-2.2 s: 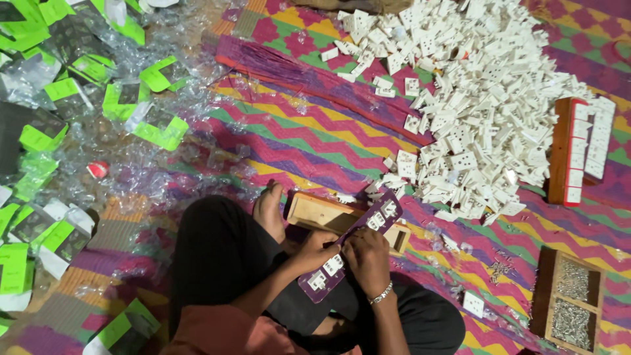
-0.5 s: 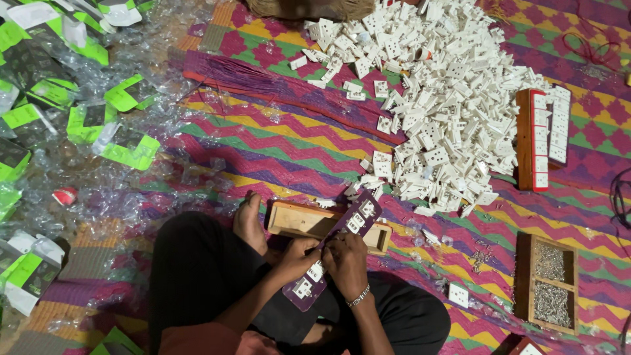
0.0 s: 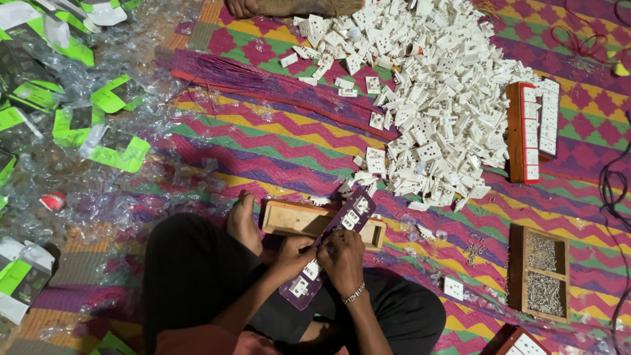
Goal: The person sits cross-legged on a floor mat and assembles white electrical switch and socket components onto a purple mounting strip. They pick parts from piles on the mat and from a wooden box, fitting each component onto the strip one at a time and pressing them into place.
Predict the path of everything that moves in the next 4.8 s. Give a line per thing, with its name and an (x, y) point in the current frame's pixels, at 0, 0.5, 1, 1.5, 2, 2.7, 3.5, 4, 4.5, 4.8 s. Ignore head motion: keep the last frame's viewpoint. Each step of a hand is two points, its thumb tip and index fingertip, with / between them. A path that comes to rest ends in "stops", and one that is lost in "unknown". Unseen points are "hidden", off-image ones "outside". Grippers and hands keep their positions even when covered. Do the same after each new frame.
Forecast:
left hand: (317, 250)/(319, 247) (316, 250)/(318, 247) (316, 250)/(318, 248) (316, 251)/(317, 248) (316, 251)/(316, 249) (309, 256)/(312, 255) (305, 258)/(305, 259) (306, 258)/(307, 258) (313, 257)/(314, 255) (316, 256)/(317, 252)
right hand: (323, 250)/(327, 242) (323, 250)/(326, 244) (323, 249)/(325, 244) (322, 245)/(326, 241) (321, 243)/(326, 242) (400, 224)/(405, 228) (478, 251)/(483, 251) (476, 248)/(481, 251) (451, 237)/(453, 238) (334, 250)/(336, 243)

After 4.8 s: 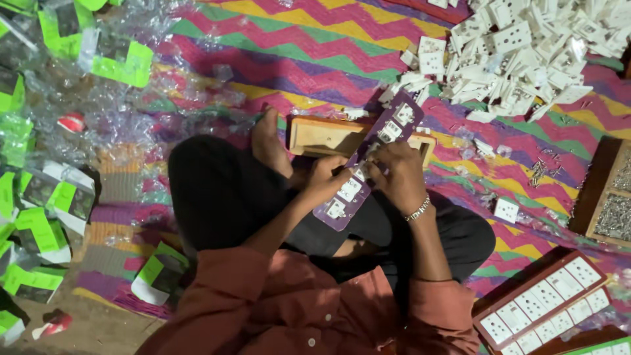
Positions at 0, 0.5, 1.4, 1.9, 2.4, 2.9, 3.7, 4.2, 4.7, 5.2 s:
right hand: (372, 167)/(375, 160) (363, 169)/(363, 158) (362, 165)/(364, 157) (361, 164)/(363, 156) (360, 163)/(365, 153) (359, 153)/(365, 151) (359, 155)/(365, 151) (359, 155)/(364, 152) (359, 156)/(365, 153) (358, 164)/(366, 157)

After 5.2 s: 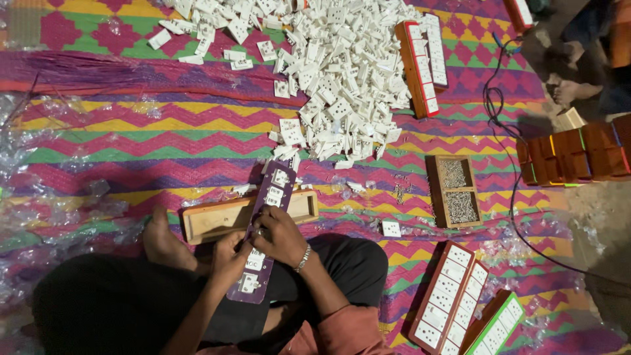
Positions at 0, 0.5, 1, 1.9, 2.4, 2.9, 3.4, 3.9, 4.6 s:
purple mounting strip with white switches and sockets: (262, 232) (263, 231) (262, 230) (261, 225) (263, 223) (263, 221) stops
right hand: (256, 235)/(261, 226) (257, 233)/(259, 223) (254, 228)/(257, 220) (253, 234)/(253, 220) stops

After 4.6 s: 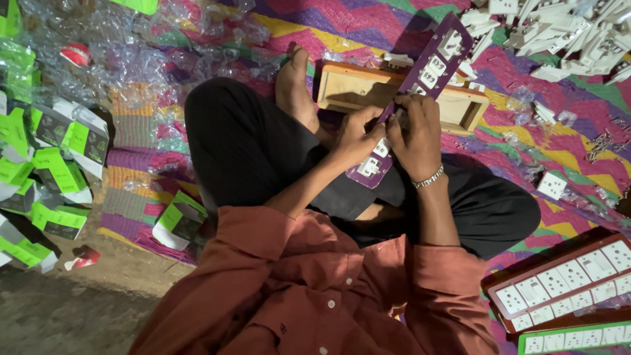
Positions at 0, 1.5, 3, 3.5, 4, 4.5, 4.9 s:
purple mounting strip with white switches and sockets: (409, 101) (409, 87) (410, 54) (406, 53) (411, 51) (408, 52) (393, 53)
left hand: (382, 126)/(389, 117) (382, 111)/(388, 106) (367, 98)/(367, 119) (365, 95)/(372, 103) (368, 94)/(373, 109) (370, 97)/(371, 109) (359, 94)/(363, 110)
right hand: (394, 119)/(399, 99) (429, 125)/(433, 119) (406, 128)/(400, 141) (405, 127)/(399, 140) (408, 127)/(400, 129) (406, 128)/(397, 128) (398, 127)/(394, 126)

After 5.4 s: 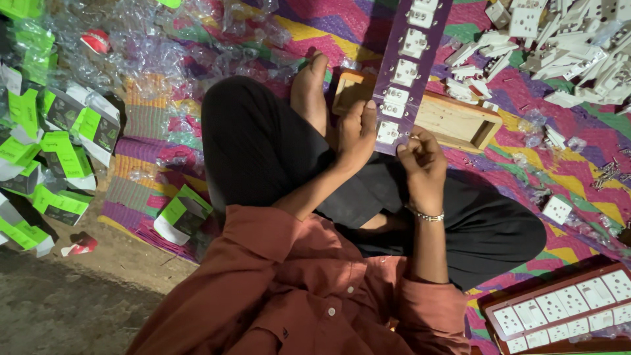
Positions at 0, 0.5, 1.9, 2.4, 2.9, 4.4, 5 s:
purple mounting strip with white switches and sockets: (407, 64) (408, 67) (414, 72) (416, 73) (417, 78) (408, 74) (422, 72)
left hand: (373, 103)/(376, 116) (392, 114)/(387, 107) (388, 143)/(380, 108) (386, 145)/(382, 108) (383, 148)/(379, 110) (386, 146)/(380, 109) (389, 150)/(386, 111)
right hand: (401, 146)/(406, 129) (398, 148)/(404, 130) (394, 148)/(401, 138) (403, 137)/(400, 150) (401, 137)/(397, 150) (420, 147)/(417, 145) (403, 143)/(401, 142)

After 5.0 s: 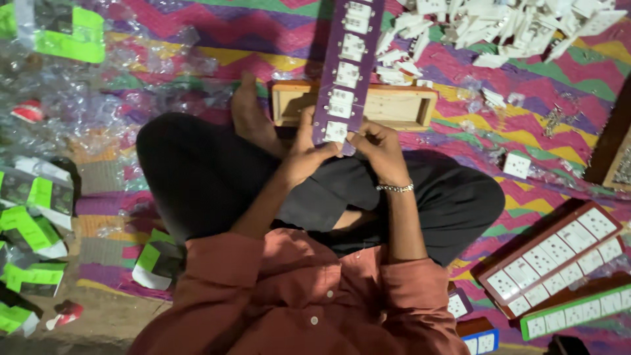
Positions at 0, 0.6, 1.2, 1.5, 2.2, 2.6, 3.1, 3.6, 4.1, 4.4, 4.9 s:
purple mounting strip with white switches and sockets: (349, 65) (357, 62) (359, 59) (356, 58) (353, 50) (353, 53) (354, 51) (354, 66) (347, 65) (339, 49) (312, 35)
left hand: (339, 146)/(327, 110) (344, 144)/(334, 109) (345, 143)/(336, 106) (344, 141)/(335, 105) (340, 138)/(332, 105) (342, 138)/(334, 103) (342, 132)/(336, 102) (338, 131)/(335, 102) (336, 128)/(332, 107) (330, 125)/(325, 97) (323, 114)/(305, 85)
right hand: (351, 136)/(350, 136) (355, 136)/(354, 129) (358, 134)/(355, 127) (360, 134)/(356, 125) (354, 133)/(350, 120) (356, 129)/(351, 124) (365, 126)/(357, 117) (357, 131)/(359, 120) (350, 129)/(351, 122) (355, 127)/(350, 128) (385, 54)/(378, 70)

